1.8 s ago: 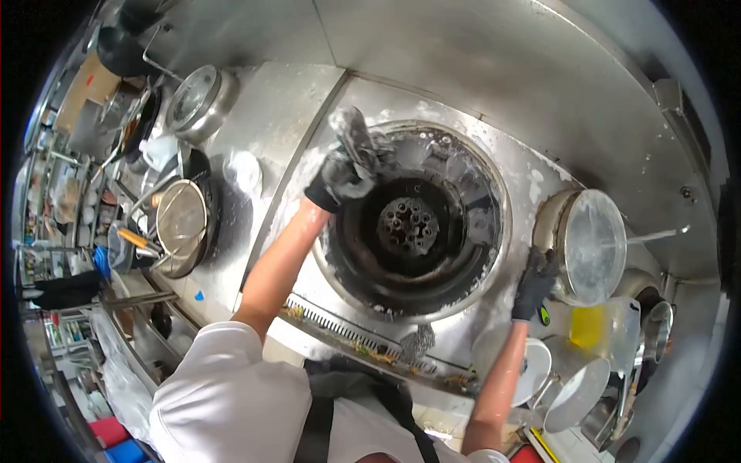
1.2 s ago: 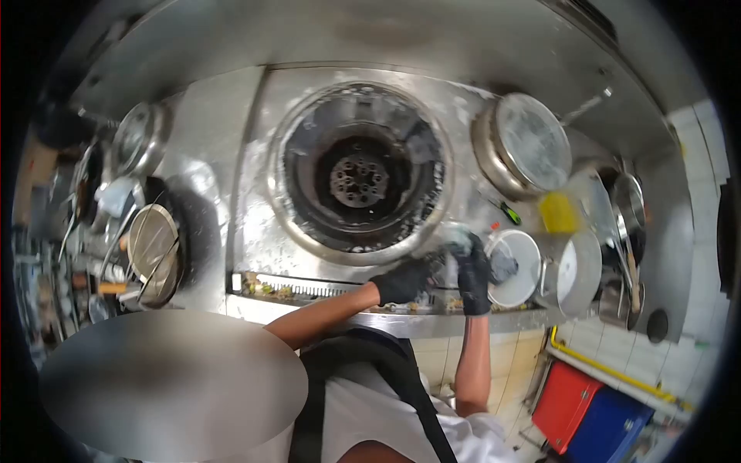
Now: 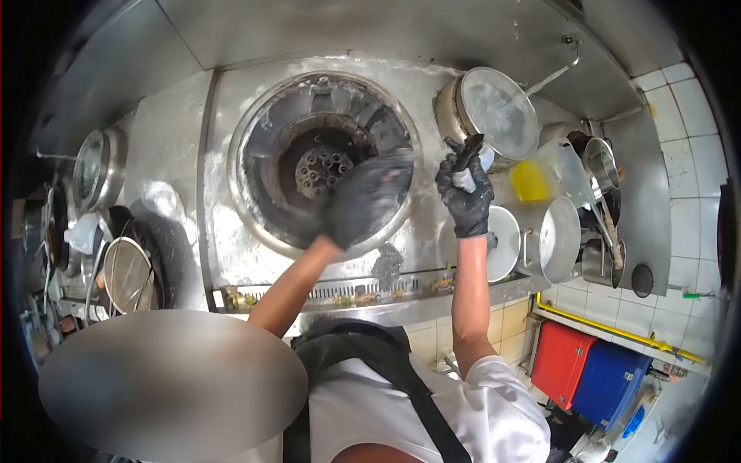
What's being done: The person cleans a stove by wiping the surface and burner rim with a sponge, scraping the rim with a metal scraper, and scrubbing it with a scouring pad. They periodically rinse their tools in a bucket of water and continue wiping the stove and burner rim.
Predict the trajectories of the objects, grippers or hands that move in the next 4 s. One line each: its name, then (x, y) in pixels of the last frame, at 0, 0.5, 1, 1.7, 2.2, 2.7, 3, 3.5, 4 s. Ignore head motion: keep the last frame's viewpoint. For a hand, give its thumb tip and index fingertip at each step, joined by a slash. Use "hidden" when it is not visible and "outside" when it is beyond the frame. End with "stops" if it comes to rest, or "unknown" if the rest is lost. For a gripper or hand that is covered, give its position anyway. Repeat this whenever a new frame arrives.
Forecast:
green scouring sponge: (472, 164) (456, 154) (367, 73) (308, 69) (292, 76) (293, 78) (283, 80) (330, 62) (330, 69)
left hand: (391, 191)/(396, 159) (383, 190)/(392, 171) (220, 210)/(219, 200) (227, 175)/(224, 161) (217, 207)/(214, 202) (227, 250)/(229, 247) (223, 250)/(221, 251) (219, 244)/(220, 252) (223, 249)/(224, 260)
right hand: (481, 160)/(464, 145) (448, 160)/(442, 152) (366, 81)/(366, 65) (308, 76)/(307, 63) (292, 80)/(291, 68) (297, 80)/(293, 68) (285, 85)/(284, 70) (327, 72)/(332, 64) (330, 72)/(328, 64)

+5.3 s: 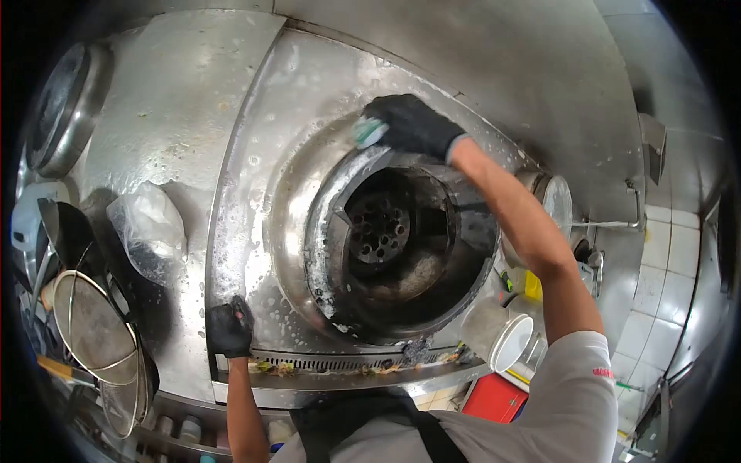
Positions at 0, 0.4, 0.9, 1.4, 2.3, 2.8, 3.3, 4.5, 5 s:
green scouring sponge: (370, 132) (410, 98) (364, 93) (256, 203) (306, 119) (295, 132) (282, 154) (324, 375) (283, 292)
left hand: (235, 306)/(233, 312) (234, 302)/(234, 315) (238, 313)/(234, 313) (243, 310)/(239, 297) (240, 309)/(239, 300) (241, 311)/(237, 297) (240, 312)/(237, 305) (316, 379)/(313, 359) (293, 292)/(285, 281)
right hand: (389, 136)/(374, 108) (411, 111)/(422, 103) (367, 110)/(378, 97) (262, 215)/(264, 200) (312, 132)/(322, 119) (300, 152)/(303, 133) (291, 159)/(289, 144) (330, 396)/(334, 378) (420, 391)/(433, 384)

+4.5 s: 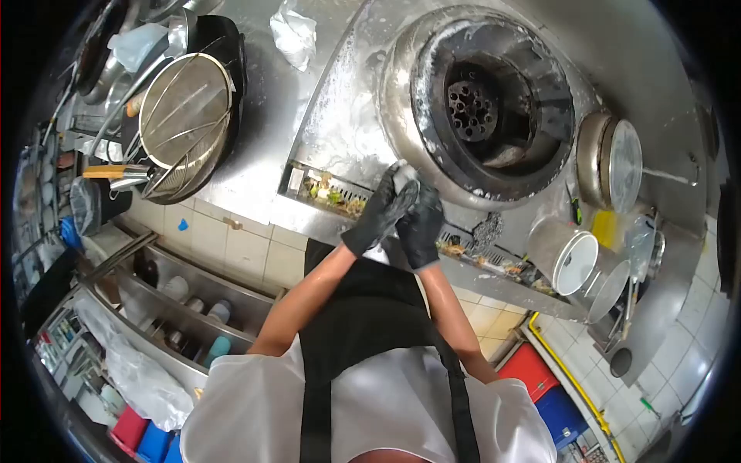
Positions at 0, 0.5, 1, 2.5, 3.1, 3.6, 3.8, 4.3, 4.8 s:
green scouring sponge: (404, 178) (385, 106) (381, 83) (370, 85) (381, 118) (476, 212) (487, 215) (515, 224) (412, 201)
left hand: (395, 180)/(397, 164) (395, 107)/(389, 98) (390, 90)/(385, 80) (368, 86)/(370, 72) (372, 115)/(376, 91) (464, 222)/(473, 219) (510, 217)/(514, 206) (502, 230)/(508, 229) (408, 205)/(418, 191)
right hand: (402, 207)/(414, 182) (481, 278)/(495, 275) (483, 287)/(498, 286) (491, 291)/(501, 288) (490, 288)/(502, 291) (491, 294)/(501, 298) (487, 292)/(497, 296) stops

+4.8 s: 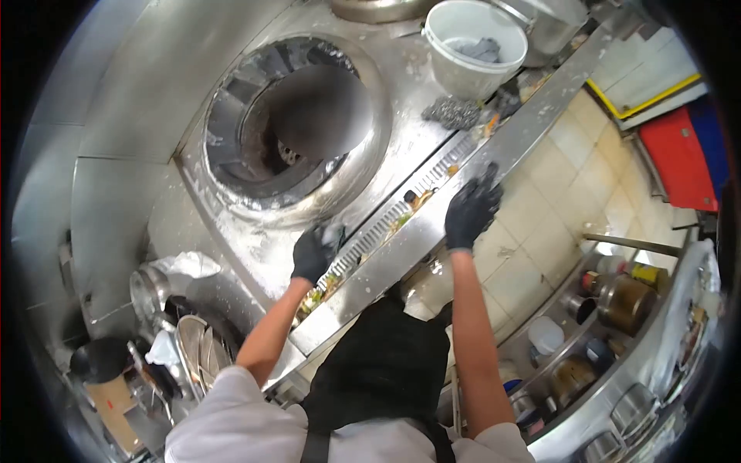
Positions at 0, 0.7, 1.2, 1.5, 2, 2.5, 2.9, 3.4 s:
green scouring sponge: (331, 236) (389, 126) (441, 58) (411, 44) (381, 104) (421, 125) (426, 130) (426, 122)
dark gray abrasive pad: hidden (415, 114) (477, 40) (453, 31) (426, 75) (422, 83) (426, 89) (414, 88)
left hand: (332, 241)/(325, 226) (393, 125)/(398, 106) (424, 62)/(426, 52) (402, 50)/(393, 39) (354, 101)/(344, 87) (424, 122)/(400, 106) (438, 117)/(409, 110) (426, 102)/(414, 90)
right hand: (473, 181)/(495, 167) (385, 166)/(410, 122) (482, 49)/(469, 36) (452, 39)/(436, 21) (425, 100)/(412, 80) (444, 93)/(426, 77) (462, 108)/(435, 89) (460, 121)/(431, 101)

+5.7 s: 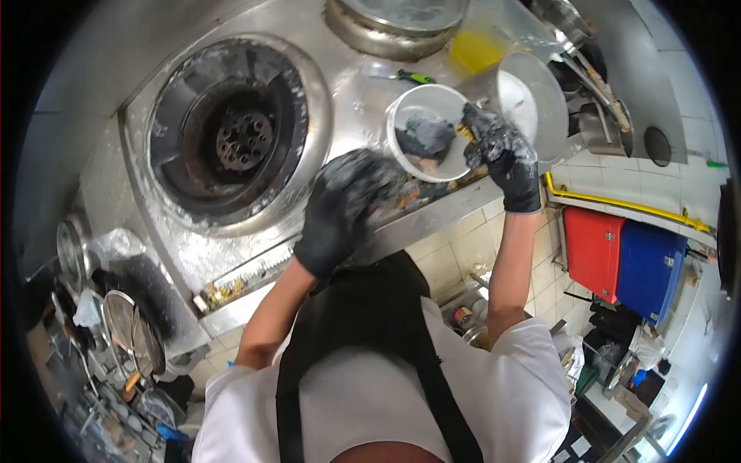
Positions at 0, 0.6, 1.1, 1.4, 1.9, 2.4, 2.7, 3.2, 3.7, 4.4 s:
green scouring sponge: (376, 183) (340, 214) (351, 202) (369, 216) (388, 200) (534, 111) (525, 111) (379, 113) (320, 110) (314, 109)
dark gray abrasive pad: (482, 130) (372, 205) (307, 210) (342, 195) (357, 183) hidden hidden hidden hidden hidden
left hand: (366, 200)/(381, 172) (338, 209)/(349, 187) (308, 217)/(303, 206) (336, 208)/(337, 193) (364, 190)/(362, 175) (296, 201)/(295, 180) (216, 252)/(215, 250) (153, 205)/(161, 193) (157, 199)/(162, 190) (162, 203)/(159, 193)
right hand: (493, 142)/(487, 138) (370, 192)/(363, 183) (353, 212)/(348, 209) (371, 219)/(366, 208) (390, 196)/(396, 177) (531, 109)/(532, 102) (514, 102)/(514, 99) (392, 126)/(403, 112) (317, 120)/(317, 98) (316, 114)/(319, 102)

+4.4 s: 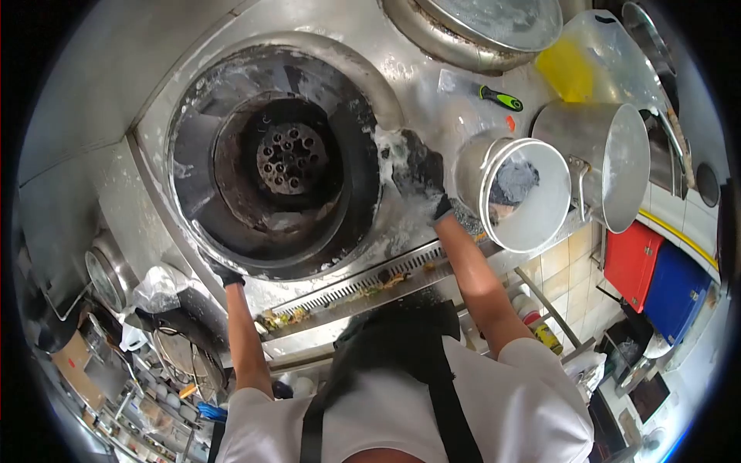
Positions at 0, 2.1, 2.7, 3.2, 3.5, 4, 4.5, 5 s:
green scouring sponge: (393, 155) (304, 295) (294, 277) (300, 297) (245, 276) (267, 288) (344, 266) (376, 252)
left hand: (204, 245)/(198, 230) (227, 241)/(206, 236) (228, 248)/(206, 239) (214, 242)/(200, 230) (209, 242)/(195, 232) (211, 240)/(192, 235) (210, 227)/(190, 219) (209, 228)/(193, 219)
right hand: (396, 164)/(397, 143) (318, 288)/(320, 277) (292, 276)/(312, 269) (296, 298)/(295, 292) (248, 282)/(236, 279) (262, 293)/(258, 287) (333, 263)/(339, 256) (379, 257)/(371, 253)

